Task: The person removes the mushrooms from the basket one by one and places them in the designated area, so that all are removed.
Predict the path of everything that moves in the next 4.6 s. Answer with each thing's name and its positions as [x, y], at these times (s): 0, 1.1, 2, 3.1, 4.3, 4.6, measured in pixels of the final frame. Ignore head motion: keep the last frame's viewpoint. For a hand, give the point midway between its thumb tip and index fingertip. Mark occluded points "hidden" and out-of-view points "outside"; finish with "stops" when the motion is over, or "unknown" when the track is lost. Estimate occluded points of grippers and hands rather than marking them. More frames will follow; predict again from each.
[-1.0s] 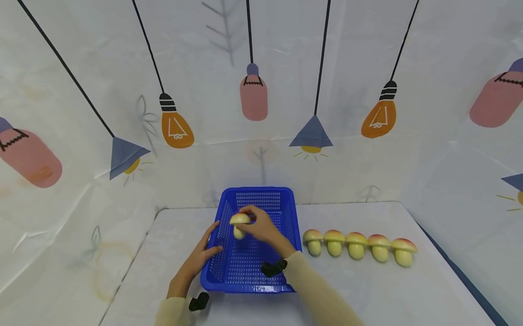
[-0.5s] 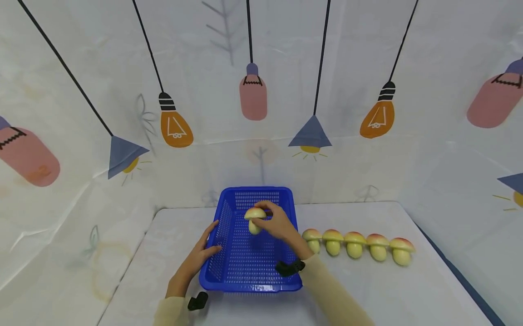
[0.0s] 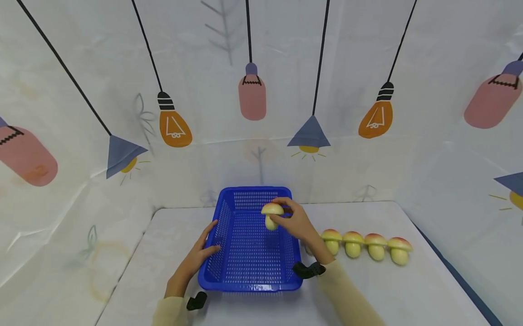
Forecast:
toy mushroom with reddish-yellow cap: [272, 215] [322, 221] [367, 226] [384, 228] [417, 236] [422, 239]
right hand: [272, 211] [327, 217] [375, 223] [393, 226] [424, 231] [429, 232]

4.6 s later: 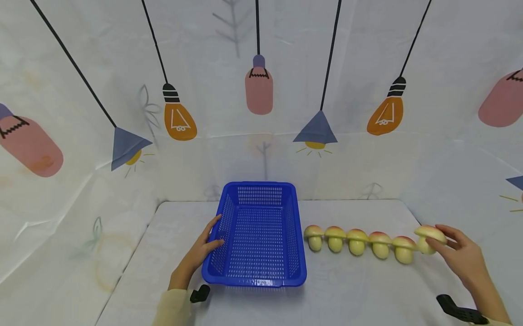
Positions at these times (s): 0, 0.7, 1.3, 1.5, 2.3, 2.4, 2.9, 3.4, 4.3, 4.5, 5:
toy mushroom with reddish-yellow cap: [429, 239] [437, 246] [438, 254] [435, 256] [430, 254] stops
right hand: [436, 233] [446, 239] [443, 248] stops

